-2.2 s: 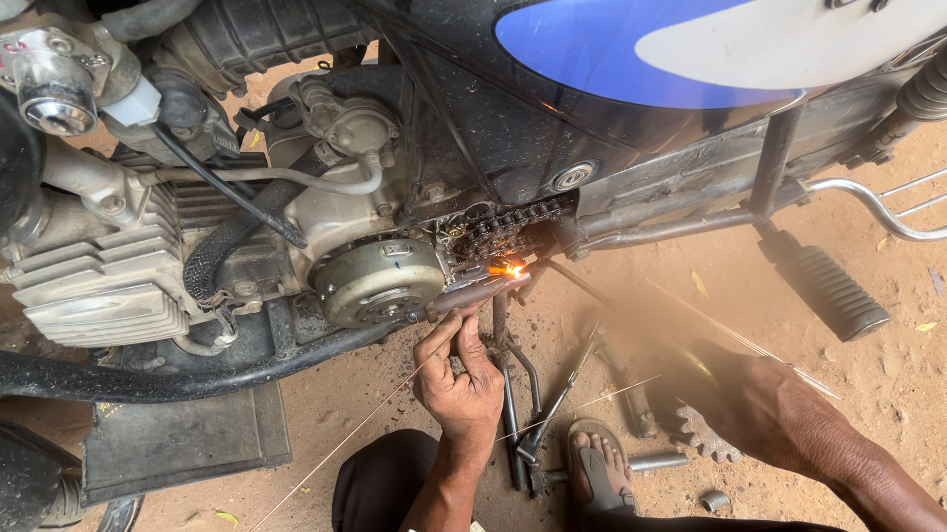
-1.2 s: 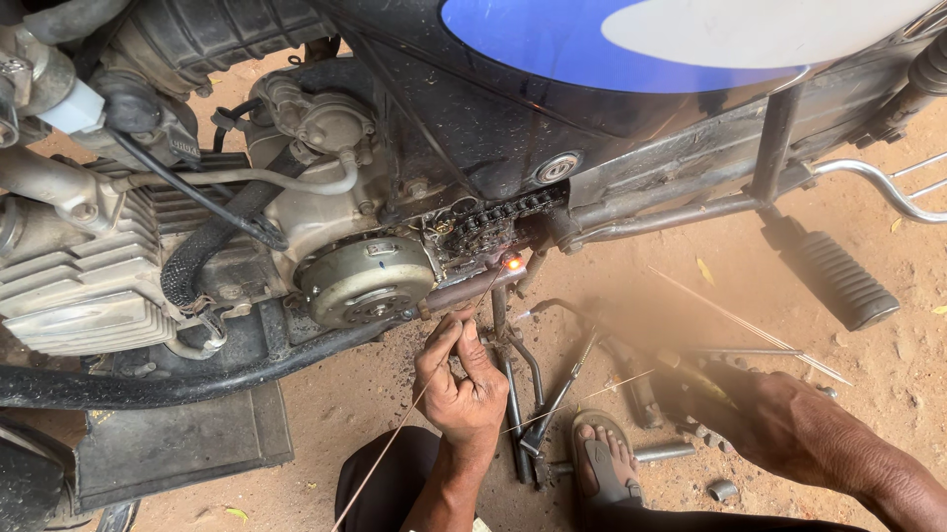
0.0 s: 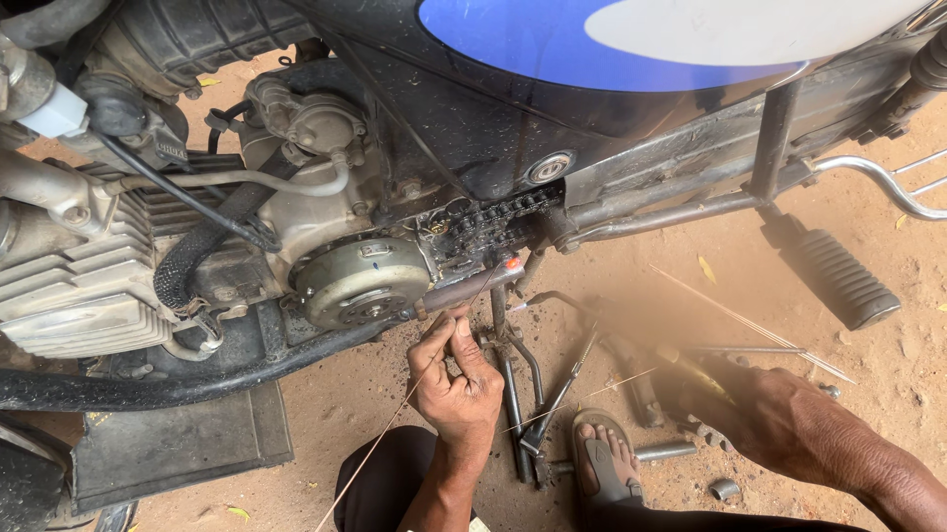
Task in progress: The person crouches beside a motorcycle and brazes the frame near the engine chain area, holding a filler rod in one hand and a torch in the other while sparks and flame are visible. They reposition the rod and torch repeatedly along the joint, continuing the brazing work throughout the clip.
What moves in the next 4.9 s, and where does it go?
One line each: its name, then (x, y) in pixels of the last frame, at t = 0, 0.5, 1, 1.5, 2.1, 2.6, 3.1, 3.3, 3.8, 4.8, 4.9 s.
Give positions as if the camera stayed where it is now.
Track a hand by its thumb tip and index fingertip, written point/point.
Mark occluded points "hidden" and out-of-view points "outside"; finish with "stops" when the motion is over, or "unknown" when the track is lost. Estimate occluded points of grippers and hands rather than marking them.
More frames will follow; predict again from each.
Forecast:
brass gas torch: (667, 353) (674, 332) (656, 323) (657, 328) (656, 327) (629, 321) (601, 316) (612, 299) stops
thin copper-coloured filler rod: (402, 405) (415, 414) (407, 410) (423, 409) (393, 397) (370, 378) (347, 361) (339, 354) (324, 387) (338, 378) (337, 376)
left hand: (464, 321)/(453, 324) (475, 329)/(463, 330) (470, 326)/(457, 328) (466, 333)/(454, 333) (458, 334)/(438, 337) unknown
right hand: (699, 401)/(681, 354) (705, 392)/(683, 355) (695, 386)/(675, 363) (699, 387)/(679, 374) (683, 381)/(680, 373) (643, 414)/(615, 387) (620, 366)/(633, 347) (634, 346)/(640, 350) (655, 354)/(655, 345) (662, 361)/(624, 304) (656, 361)/(619, 295)

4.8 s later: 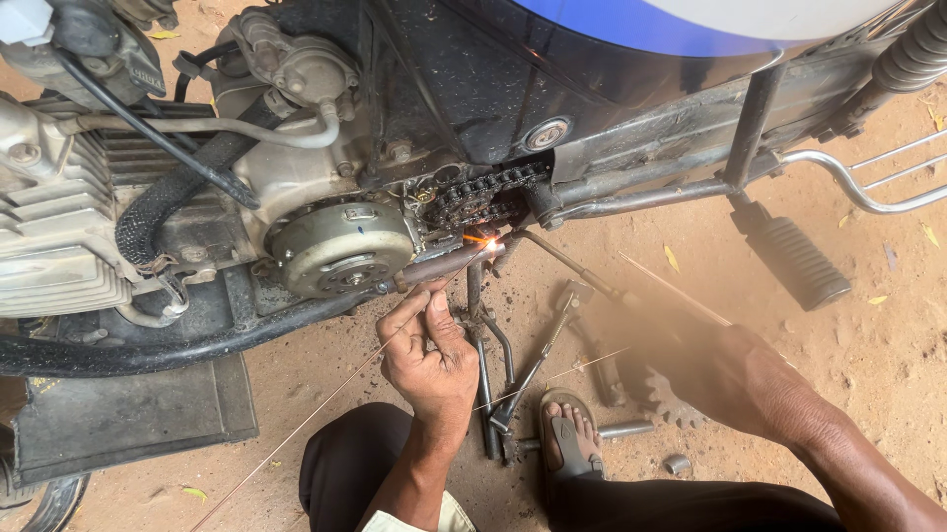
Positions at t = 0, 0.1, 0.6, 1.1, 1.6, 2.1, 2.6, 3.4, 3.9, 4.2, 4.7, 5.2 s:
thin copper-coloured filler rod: (358, 372) (358, 370) (362, 367) (371, 358) (366, 362) (364, 362) (366, 363) stops
right hand: (675, 359)/(638, 302) (671, 359)/(635, 293) (679, 356)/(641, 342) (664, 351)/(633, 326) (685, 360)/(644, 329) (683, 359)/(645, 335) (687, 358)/(645, 334) (681, 357)/(642, 334) (683, 356)/(640, 326) (678, 352)/(642, 346) (675, 348)/(638, 344) (678, 354)/(641, 326)

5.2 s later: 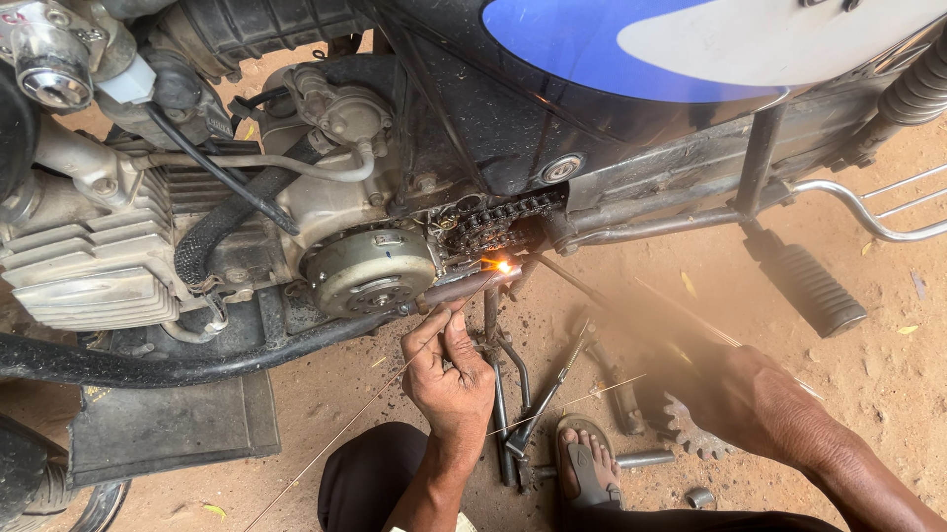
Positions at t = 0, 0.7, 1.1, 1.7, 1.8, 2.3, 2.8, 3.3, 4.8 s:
right hand: (693, 380)/(655, 352) (701, 385)/(650, 348) (685, 372)/(649, 363) (673, 372)/(652, 383) (669, 372)/(652, 386) (670, 366)/(642, 375) (678, 368)/(631, 344) (686, 373)/(653, 367) (668, 365)/(625, 314)

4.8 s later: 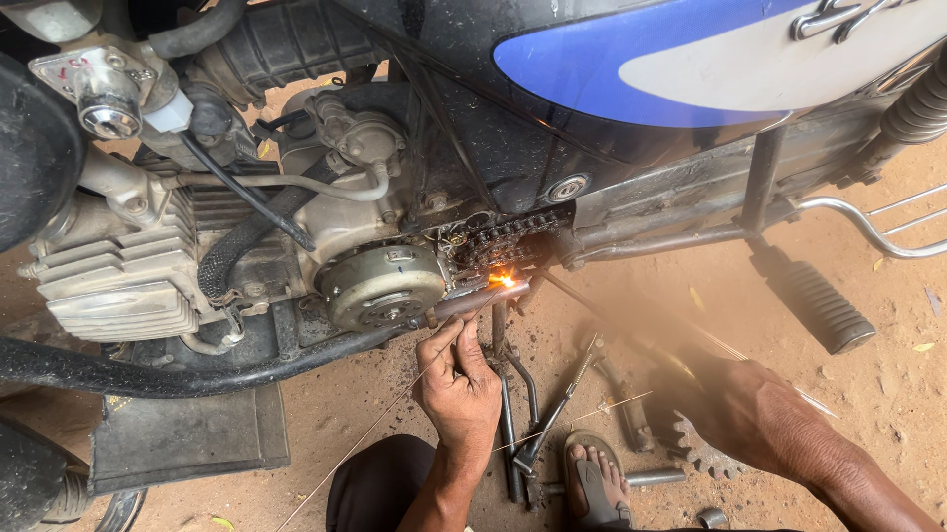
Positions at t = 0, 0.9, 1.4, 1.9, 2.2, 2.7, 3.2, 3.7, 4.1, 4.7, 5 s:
thin copper-coloured filler rod: (405, 392) (404, 396) (402, 395) (403, 394) (400, 395) (404, 395) (404, 394) (404, 395) (404, 394) (405, 395) (424, 425)
right hand: (675, 381)/(632, 330) (683, 388)/(653, 377) (672, 388)/(648, 372) (669, 384)/(651, 395) (672, 383)/(650, 390) (674, 385)/(651, 394) (675, 383)/(649, 377) (673, 379)/(651, 399) (672, 380)/(648, 385) (671, 380)/(653, 396) (671, 378)/(655, 397)

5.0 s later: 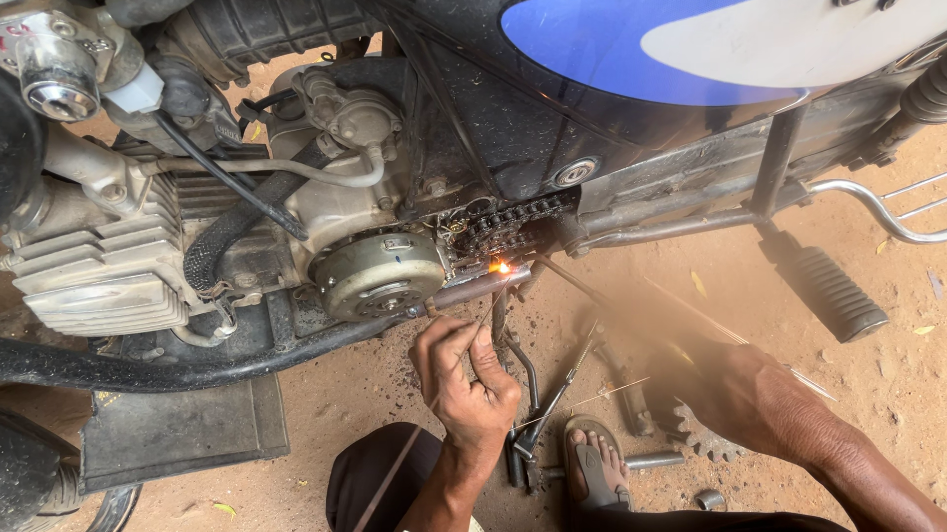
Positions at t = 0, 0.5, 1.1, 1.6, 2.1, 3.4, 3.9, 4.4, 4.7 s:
brass gas torch: (653, 332) (651, 333) (678, 346) (834, 446) (689, 390) (609, 360) (615, 360) (609, 357) (589, 360)
thin copper-coloured filler rod: (423, 418) (478, 425) (477, 483) (475, 499) (472, 521) (522, 304) (526, 306) stops
left hand: (483, 328)/(473, 325) (527, 349)/(518, 342) (549, 378)/(542, 375) (577, 458)/(572, 436) (544, 465)/(550, 448) (568, 284)/(572, 276) stops
right hand: (674, 368)/(658, 387) (687, 376)/(657, 357) (736, 405)/(711, 367) (863, 517)/(861, 495) (710, 440)/(697, 414) (618, 382)/(610, 399) (621, 378)/(614, 402) (616, 376)/(608, 399) (596, 382)/(578, 369)

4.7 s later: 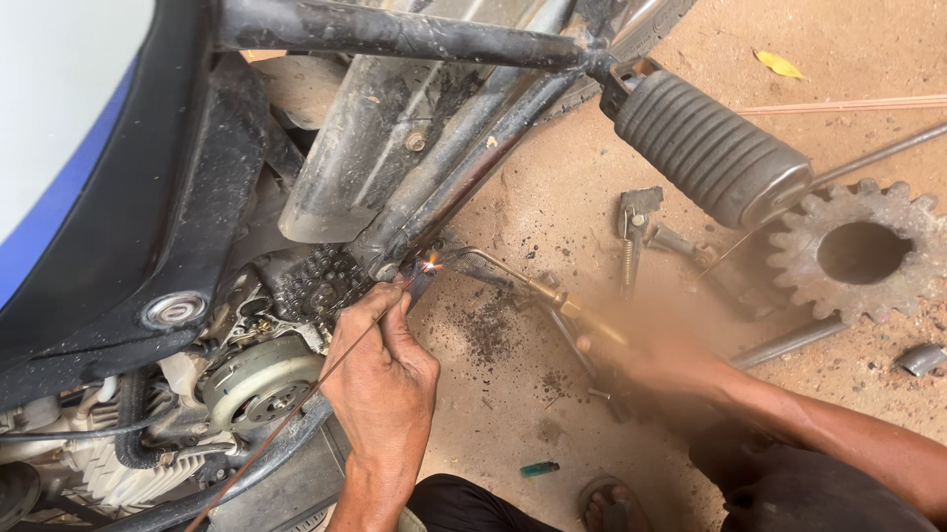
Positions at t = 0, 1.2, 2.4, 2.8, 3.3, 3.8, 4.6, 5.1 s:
thin copper-coloured filler rod: (302, 403) (309, 404) (332, 388) (341, 393) (331, 393) (350, 389) (372, 384) (367, 387)
left hand: (398, 300)/(390, 292) (400, 300)/(390, 293) (405, 296)/(395, 290) (406, 298)/(399, 288) (404, 295)/(397, 289) (410, 298)/(404, 288) stops
right hand: (575, 337)/(570, 317) (563, 337)/(552, 292) (582, 330)/(598, 350) (578, 330)/(585, 334) (565, 326)/(580, 330) (575, 332)/(566, 307) (573, 332)/(590, 341) (580, 332)/(598, 347)

